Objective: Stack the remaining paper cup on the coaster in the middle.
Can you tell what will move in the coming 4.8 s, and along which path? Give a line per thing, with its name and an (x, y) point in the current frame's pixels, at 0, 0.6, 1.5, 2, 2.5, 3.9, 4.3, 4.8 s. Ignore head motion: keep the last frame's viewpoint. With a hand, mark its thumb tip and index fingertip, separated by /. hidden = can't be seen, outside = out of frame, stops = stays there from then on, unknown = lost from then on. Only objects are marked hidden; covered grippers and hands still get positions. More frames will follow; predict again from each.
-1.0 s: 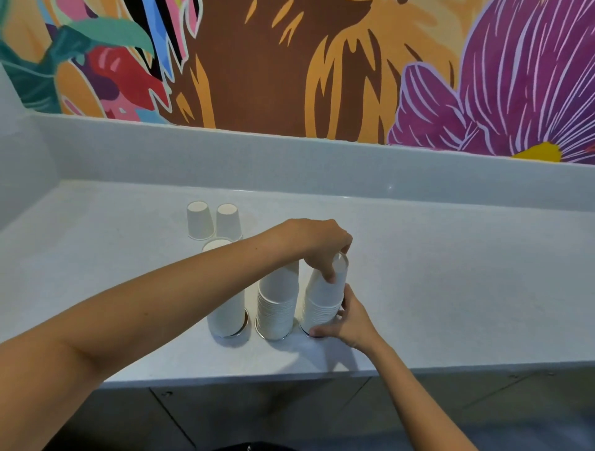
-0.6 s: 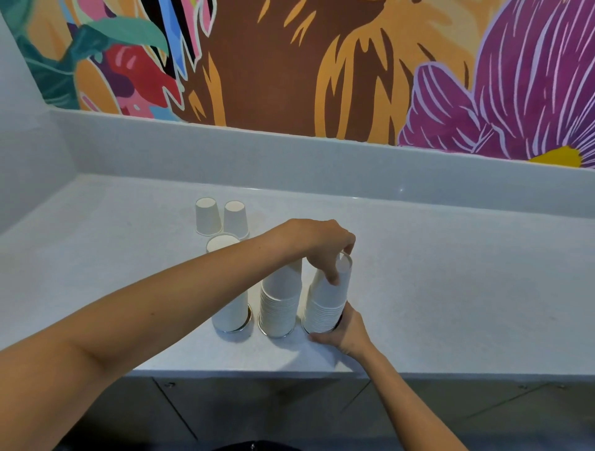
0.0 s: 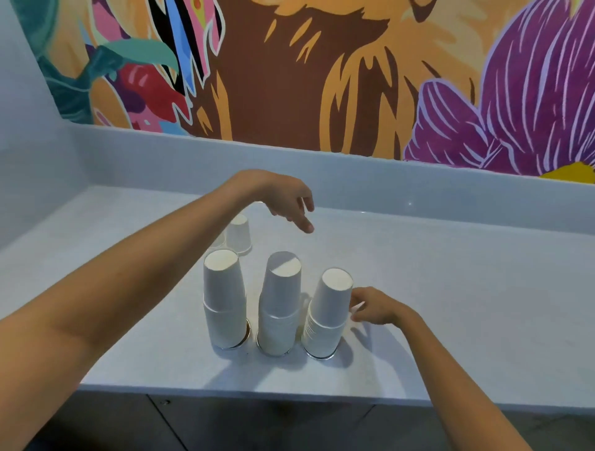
white paper cup: (239, 234) (238, 231) (295, 227) (296, 238) (315, 223) hidden hidden hidden
white paper cup: (218, 239) (218, 239) (215, 223) (269, 210) (298, 200) (338, 293) stops
left hand: (316, 227)/(312, 211) (236, 233)/(241, 204) (241, 227)/(238, 202) (272, 216)/(273, 203) (302, 200)/(299, 188) (363, 289)/(368, 254) (370, 276)/(349, 250) (347, 237)/(337, 220)
right hand: (354, 320)/(345, 303) (309, 264)/(310, 257) (286, 244)/(300, 230) (292, 255)/(301, 237) (305, 231)/(311, 214) (313, 316)/(336, 279) (322, 308)/(334, 291) (306, 319)/(341, 291)

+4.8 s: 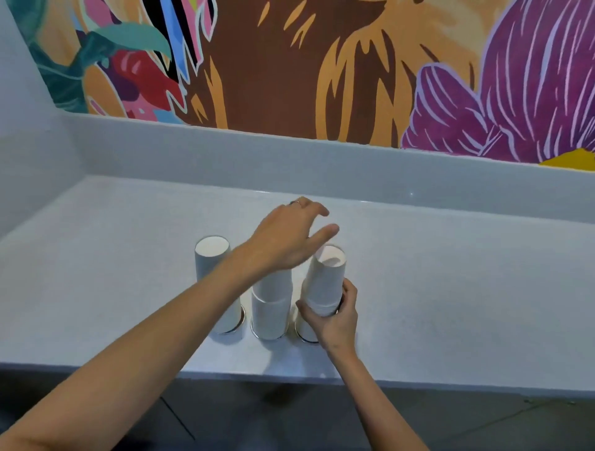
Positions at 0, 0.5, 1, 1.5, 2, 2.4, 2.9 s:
left hand: (337, 223)/(328, 207) (204, 212)/(218, 222) (222, 208)/(223, 207) (215, 350)/(227, 292) (243, 330)/(230, 297) (245, 325)/(227, 298) (245, 324)/(224, 299)
right hand: (298, 305)/(333, 278) (293, 341)/(322, 317) (291, 340)/(322, 315) (289, 341)/(321, 319) (295, 345)/(323, 313) (292, 340)/(325, 310) (297, 340)/(324, 311)

